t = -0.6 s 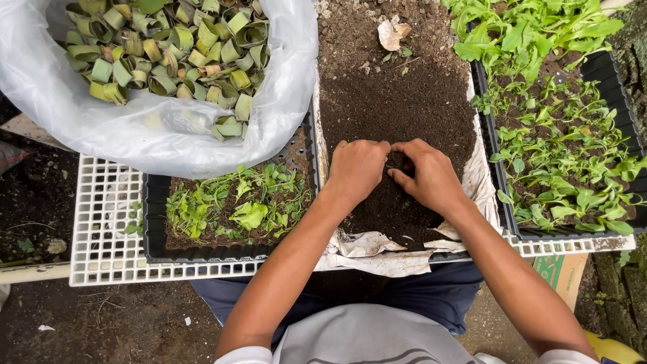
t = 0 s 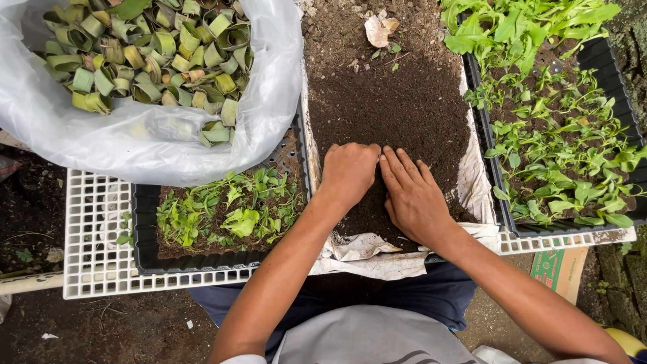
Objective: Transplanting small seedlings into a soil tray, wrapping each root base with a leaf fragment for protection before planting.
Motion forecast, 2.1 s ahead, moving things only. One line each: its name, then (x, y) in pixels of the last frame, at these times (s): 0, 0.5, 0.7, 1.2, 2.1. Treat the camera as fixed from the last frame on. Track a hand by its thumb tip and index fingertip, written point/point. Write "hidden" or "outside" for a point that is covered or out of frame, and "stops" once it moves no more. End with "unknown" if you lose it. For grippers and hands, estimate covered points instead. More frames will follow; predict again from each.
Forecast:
small rolled green leaf pot: hidden hidden hidden (382, 163) (559, 33)
left hand: (367, 159)/(370, 172) (371, 161)/(374, 163) (372, 160)/(377, 160) (388, 162)/(394, 158) (559, 35)/(565, 33)
right hand: (392, 198)/(381, 160) (402, 193)/(389, 154) (401, 192)/(386, 157) (401, 192)/(406, 145) (557, 58)/(560, 55)

